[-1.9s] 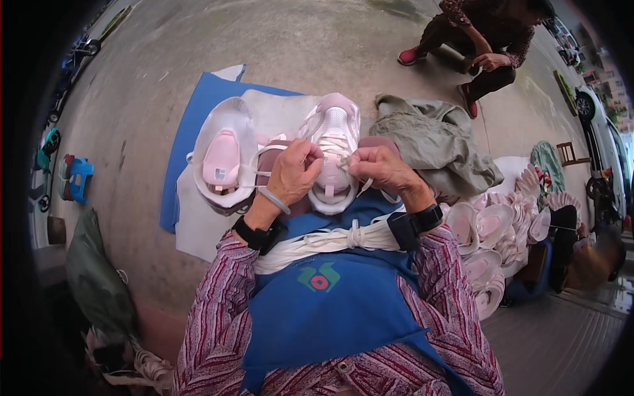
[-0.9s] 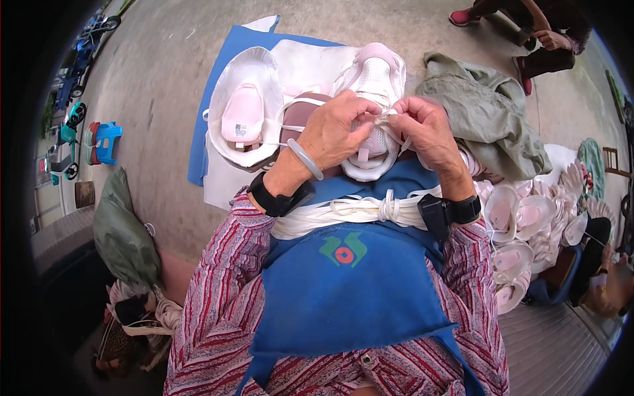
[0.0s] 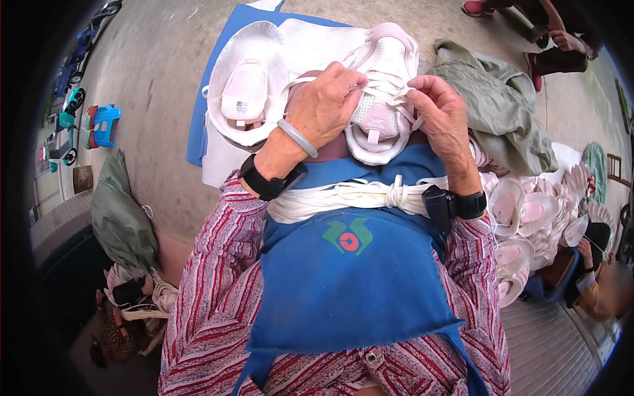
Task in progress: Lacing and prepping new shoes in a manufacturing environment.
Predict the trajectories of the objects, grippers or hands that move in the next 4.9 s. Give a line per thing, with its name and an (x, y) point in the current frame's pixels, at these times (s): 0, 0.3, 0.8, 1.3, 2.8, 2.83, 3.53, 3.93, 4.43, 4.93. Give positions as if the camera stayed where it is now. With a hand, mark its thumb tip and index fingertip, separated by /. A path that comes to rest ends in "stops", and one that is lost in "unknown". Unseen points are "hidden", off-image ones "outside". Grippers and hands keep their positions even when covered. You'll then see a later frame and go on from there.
left hand: (358, 93)/(360, 83) (354, 90)/(351, 86) (367, 101)/(365, 84) (346, 103)/(344, 91) (364, 90)/(364, 79) (361, 89)/(361, 79) (339, 62)/(340, 56) (313, 61)/(317, 54) (303, 91)/(303, 87) (354, 90)/(359, 81)
right hand: (411, 93)/(407, 88) (410, 95)/(409, 84) (420, 131)/(424, 133) (472, 147)/(472, 143) (409, 102)/(406, 105) (407, 103)/(405, 106) (396, 102)/(397, 97) (395, 101)/(394, 95) (411, 105)/(411, 101) (395, 114)/(395, 102)

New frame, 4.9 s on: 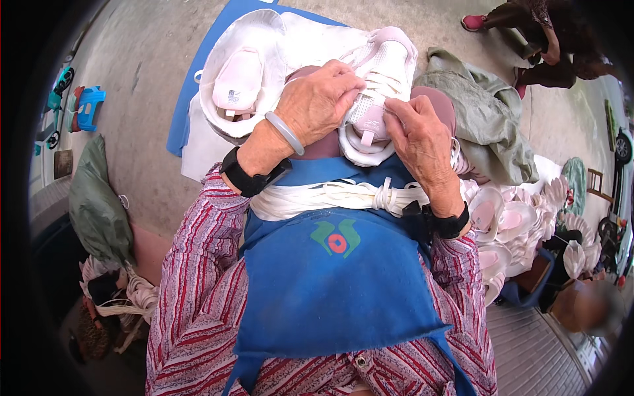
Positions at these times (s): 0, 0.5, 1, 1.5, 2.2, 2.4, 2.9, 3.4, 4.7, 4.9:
left hand: (352, 91)/(357, 82) (316, 90)/(312, 95) (332, 107)/(338, 103) (354, 93)/(342, 92) (359, 102)/(359, 99) (360, 99)/(362, 94) (342, 104)/(352, 100) (310, 90)/(314, 84) (343, 92)/(347, 84) (342, 90)/(343, 85)
right hand: (390, 119)/(391, 107) (420, 137)/(421, 129) (473, 116)/(467, 111) (395, 115)/(400, 111) (388, 107)/(391, 100) (387, 107)/(392, 101) (393, 121)/(397, 112) (430, 127)/(429, 121) (420, 142)/(419, 134) (423, 136)/(421, 129)

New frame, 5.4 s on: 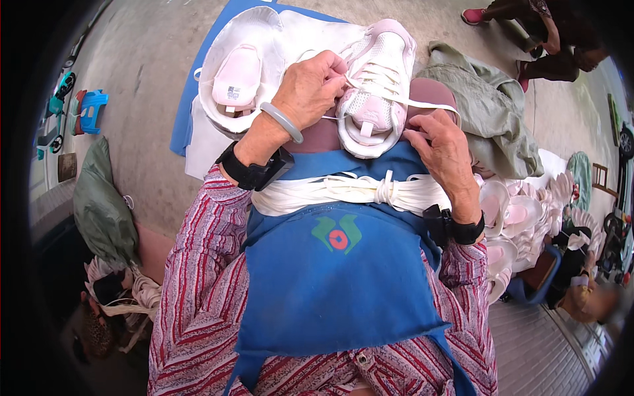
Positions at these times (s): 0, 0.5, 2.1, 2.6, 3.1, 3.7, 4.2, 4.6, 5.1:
pink and white shoe upper: (376, 88) (376, 88) (386, 75) (381, 75) stops
left hand: (345, 79)/(342, 74) (346, 90)/(344, 73) (375, 118)/(374, 113) (377, 108)/(374, 107) (380, 107)/(381, 98) (386, 104)/(385, 99) (354, 120)/(354, 120) (371, 222)/(377, 225) (361, 111)/(368, 137)
right hand: (412, 133)/(415, 126) (408, 111)/(412, 108) (393, 104)/(401, 107) (386, 124)/(404, 108) (386, 115)/(396, 106) (389, 115)/(393, 106) (387, 127)/(397, 98) (363, 160)/(371, 154) (341, 175)/(344, 170)

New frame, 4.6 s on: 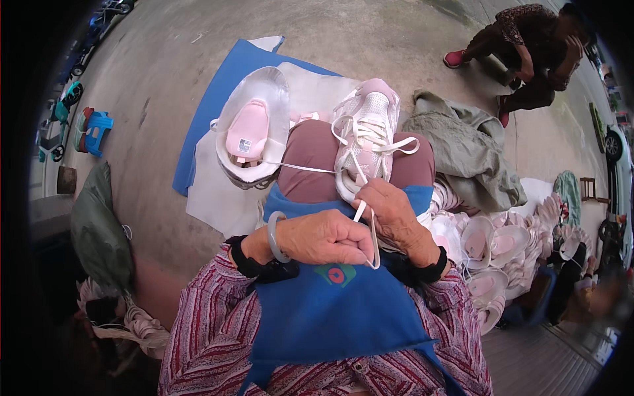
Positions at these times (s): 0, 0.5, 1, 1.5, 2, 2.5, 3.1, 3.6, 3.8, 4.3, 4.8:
left hand: (363, 260)/(367, 262) (352, 167)/(359, 188) (353, 172)/(359, 186) (333, 177)/(336, 164) (316, 189)/(319, 173) (302, 164)/(313, 164) (340, 212)/(339, 213) (342, 211)/(344, 219) (337, 178)/(350, 190) (348, 164)/(369, 170) (353, 174)/(359, 180)
right hand: (354, 209)/(361, 204) (336, 222)/(339, 218) (375, 213)/(362, 199) (393, 146)/(391, 138) (391, 125)/(385, 117) (397, 151)/(396, 149) (357, 188)/(352, 186) (351, 188)/(349, 196) (349, 195)/(344, 204) (348, 205)/(351, 212) (373, 186)/(370, 182)

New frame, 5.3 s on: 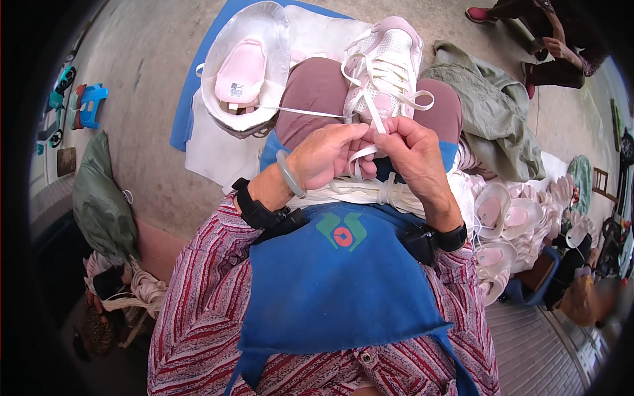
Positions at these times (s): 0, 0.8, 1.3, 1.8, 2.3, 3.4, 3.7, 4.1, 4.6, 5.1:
left hand: (363, 127)/(382, 141) (268, 72)/(279, 89) (224, 46)/(235, 59) (310, 103)/(314, 98) (336, 85)/(335, 81) (350, 88)/(346, 87) (347, 92)/(346, 88) (353, 98)/(351, 90) (354, 100)/(362, 96) (396, 127)/(398, 117)
right hand: (378, 133)/(373, 137) (439, 134)/(435, 142) (462, 139)/(461, 128) (446, 162)/(441, 148) (426, 118)/(427, 110) (422, 117)/(423, 110) (421, 119)/(420, 110) (422, 119)/(423, 110) (417, 111)/(420, 106) (418, 113)/(420, 107)

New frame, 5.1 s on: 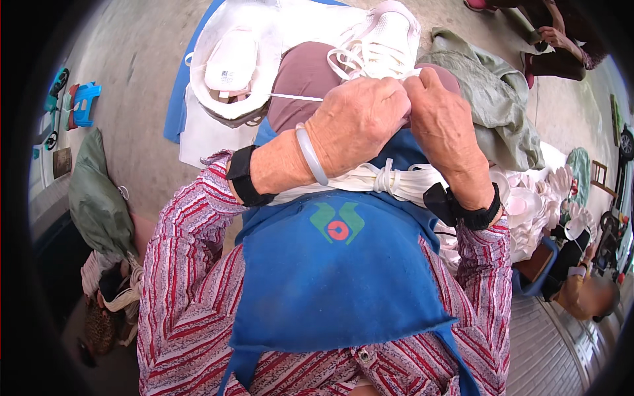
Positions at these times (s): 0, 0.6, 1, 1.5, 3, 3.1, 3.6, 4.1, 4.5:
pink and white shoe upper: (382, 67) (384, 70) (386, 71) (377, 57) (375, 66) (375, 60) (378, 72) (319, 42) (229, 63)
white shoelace: (374, 60) (380, 61) (382, 63) (369, 63) (366, 59) (365, 54) (366, 62) outside hidden
left hand: (393, 113)/(395, 103) (397, 100)/(400, 96) (400, 100)/(399, 97) (386, 98)/(381, 98) (385, 146)/(383, 120) (390, 140)/(381, 120) (393, 135)/(380, 130) (259, 18)/(298, 20) (183, 79)/(211, 77)
right hand: (416, 99)/(418, 93) (416, 101)/(420, 95) (408, 101)/(412, 100) (407, 101)/(407, 91) (398, 57)/(409, 53) (397, 55)/(417, 43) (435, 48)/(417, 45) (378, 74)/(399, 54) (381, 103)/(400, 64)

